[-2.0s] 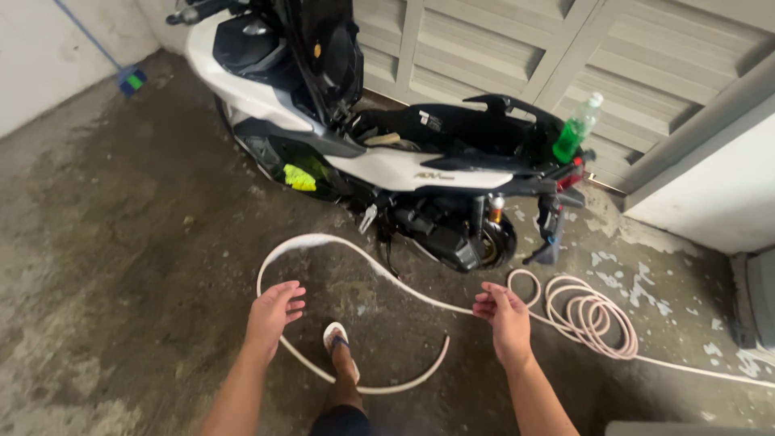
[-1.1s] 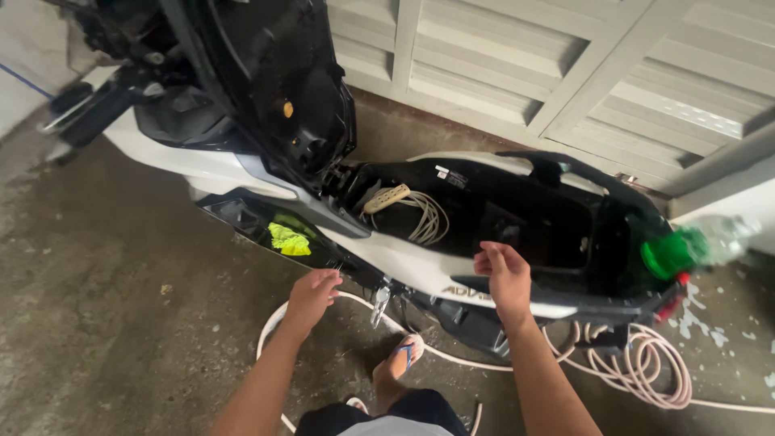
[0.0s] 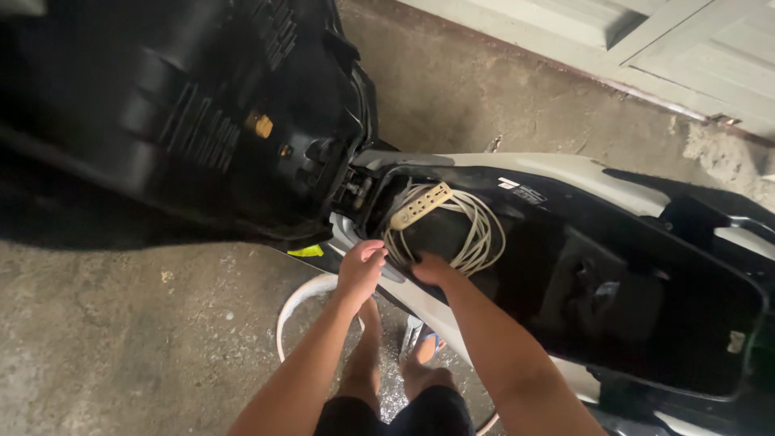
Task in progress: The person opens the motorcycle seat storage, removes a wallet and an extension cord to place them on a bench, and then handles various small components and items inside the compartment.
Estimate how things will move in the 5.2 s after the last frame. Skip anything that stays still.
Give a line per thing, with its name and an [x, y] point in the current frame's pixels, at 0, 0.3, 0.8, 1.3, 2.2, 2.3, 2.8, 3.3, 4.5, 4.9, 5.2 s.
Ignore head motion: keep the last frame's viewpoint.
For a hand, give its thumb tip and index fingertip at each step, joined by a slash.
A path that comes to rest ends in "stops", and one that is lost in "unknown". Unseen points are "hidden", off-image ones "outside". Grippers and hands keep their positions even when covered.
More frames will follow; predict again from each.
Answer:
coiled white extension cord: [446, 226] [448, 228] [450, 230] [449, 228] [473, 226] [484, 231] [571, 269] [653, 362] outside outside outside
left hand: [381, 252]/[382, 245] [378, 252]/[380, 245] [382, 250]/[385, 246] [383, 249]/[383, 244] [421, 233]/[427, 235] [427, 232]/[435, 236] [400, 218]/[428, 224] [463, 262]/[476, 271] outside outside outside
right hand: [410, 261]/[413, 253] [408, 268]/[416, 269] [405, 265]/[413, 268] [401, 260]/[415, 260] [474, 250]/[480, 258] [479, 258]/[483, 261] [558, 296]/[558, 303] [619, 387]/[609, 376] outside outside outside

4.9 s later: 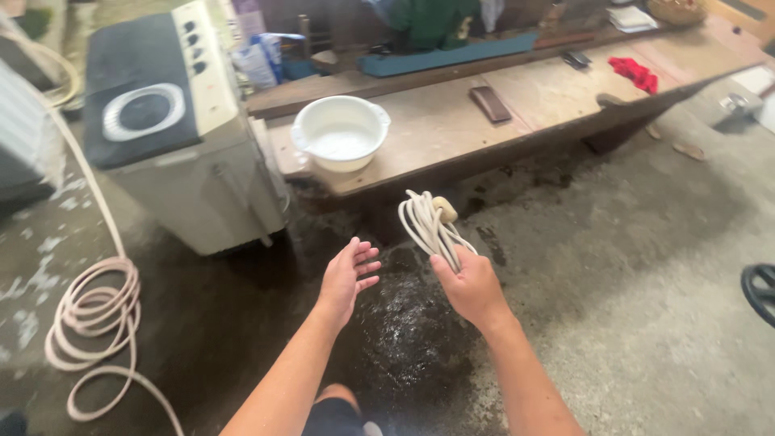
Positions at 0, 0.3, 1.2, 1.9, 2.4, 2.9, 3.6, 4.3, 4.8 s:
coiled white extension cord: [432, 226] [458, 187] [435, 103] [428, 119] [428, 119] hidden hidden hidden hidden
left hand: [353, 242]/[370, 245] [381, 190]/[393, 199] [394, 106]/[401, 119] [374, 91]/[377, 99] [257, 200]/[257, 202] outside outside outside outside
right hand: [435, 256]/[441, 263] [456, 200]/[463, 210] [425, 101]/[433, 107] [402, 80]/[401, 75] [310, 120]/[304, 123] [175, 326]/[173, 334] outside outside outside

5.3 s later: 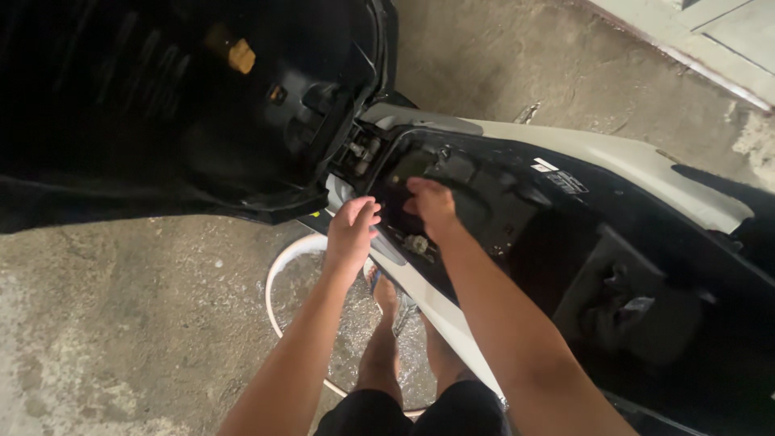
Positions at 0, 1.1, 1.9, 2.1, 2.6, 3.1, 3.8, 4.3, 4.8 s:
black tool pouch: [395, 194] [400, 205] [399, 209] [396, 207] [395, 209] [398, 212] [416, 218] [402, 217] [402, 218]
crumpled white wad: [418, 245] hidden [418, 251] [420, 250] [443, 243] [478, 233] [440, 231] hidden hidden
small metal wrench: hidden hidden hidden hidden hidden [466, 195] [429, 221] hidden hidden
left hand: [370, 205]/[372, 200] [383, 203]/[383, 189] [379, 208]/[377, 195] [376, 206]/[376, 194] [376, 209]/[375, 196] [388, 203]/[390, 198] [414, 212]/[407, 199] [396, 209]/[398, 204] [397, 212]/[396, 203]
right hand: [416, 185]/[410, 180] [427, 251]/[427, 251] [413, 257]/[421, 252] [416, 249]/[421, 250] [423, 249]/[422, 248] [471, 218]/[467, 223] [438, 212]/[431, 218] [433, 265]/[435, 261] [430, 265]/[436, 273]

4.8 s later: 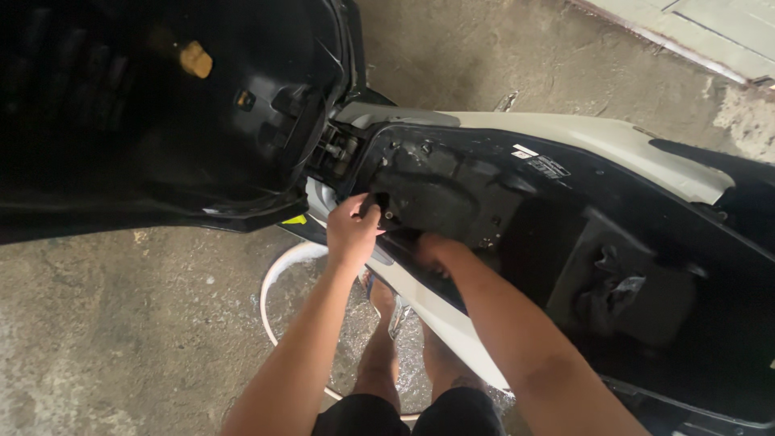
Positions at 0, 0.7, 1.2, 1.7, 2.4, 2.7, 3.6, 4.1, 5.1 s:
black tool pouch: [380, 211] [376, 203] [395, 211] [379, 204] [379, 213] [372, 212] [376, 196] [367, 196] [347, 207]
crumpled white wad: hidden [464, 246] [427, 236] [404, 222] hidden hidden hidden hidden hidden
slim metal tool: hidden [433, 212] [407, 221] [385, 220] hidden hidden hidden hidden hidden
left hand: [377, 206]/[376, 196] [374, 200]/[374, 192] [392, 206]/[392, 194] [376, 200]/[380, 189] [371, 207]/[375, 196] [366, 206]/[369, 194] [366, 189]/[373, 180] [358, 188]/[361, 178] [333, 203]/[339, 191]
right hand: [419, 257]/[425, 265] [449, 237]/[451, 250] [415, 208]/[406, 233] [381, 237]/[381, 205] [434, 209]/[431, 205] [539, 177]/[529, 179] [427, 159]/[428, 151] [434, 152]/[438, 152] [437, 148]/[441, 142]

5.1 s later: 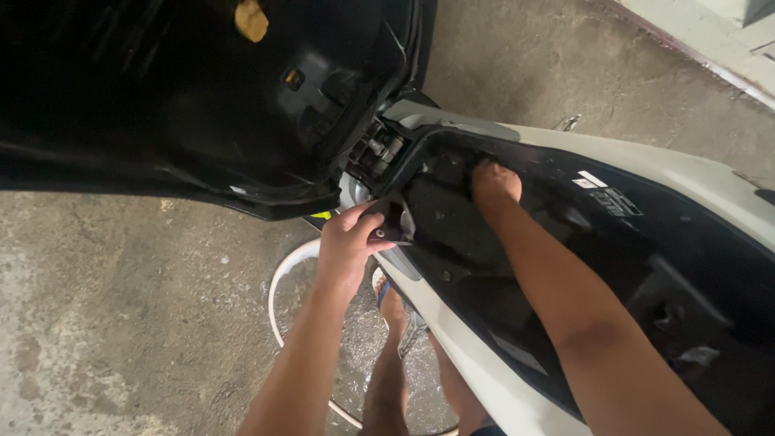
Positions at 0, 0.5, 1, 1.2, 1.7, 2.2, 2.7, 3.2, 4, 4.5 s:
black tool pouch: [391, 223] [390, 238] [394, 247] [392, 244] [388, 236] [395, 246] [475, 318] outside outside outside
crumpled white wad: hidden hidden hidden hidden hidden [470, 207] [602, 427] outside outside outside
small dark metal parts: hidden [463, 180] hidden hidden hidden [445, 182] hidden hidden hidden hidden
left hand: [378, 217]/[385, 205] [375, 235]/[384, 221] [377, 245]/[386, 229] [377, 241]/[386, 225] [375, 234]/[384, 219] [386, 240]/[394, 227] [469, 307]/[482, 292] outside outside outside
right hand: [482, 177]/[487, 171] [451, 184]/[460, 180] [434, 173]/[451, 166] [435, 170]/[448, 164] [427, 168]/[448, 154] [471, 187]/[463, 187] [616, 387]/[595, 386] outside outside outside

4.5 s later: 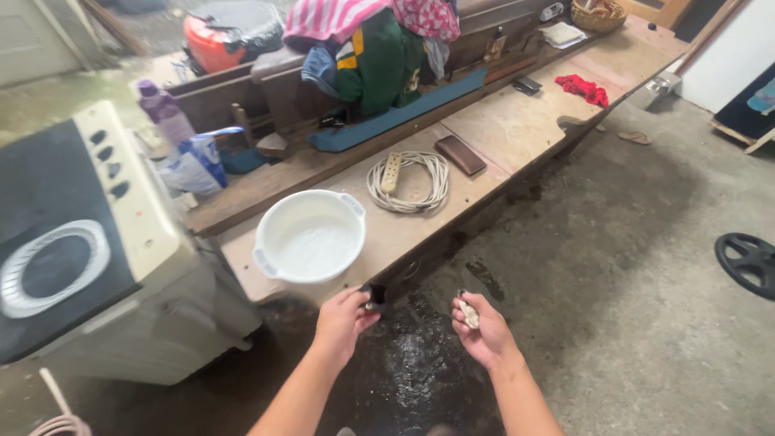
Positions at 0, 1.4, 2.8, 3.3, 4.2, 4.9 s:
black tool pouch: [373, 297] [411, 180] hidden hidden hidden hidden
left hand: [365, 294]/[372, 288] [404, 158]/[402, 165] outside outside unknown
right hand: [466, 293]/[462, 300] [430, 172]/[425, 172] outside outside unknown

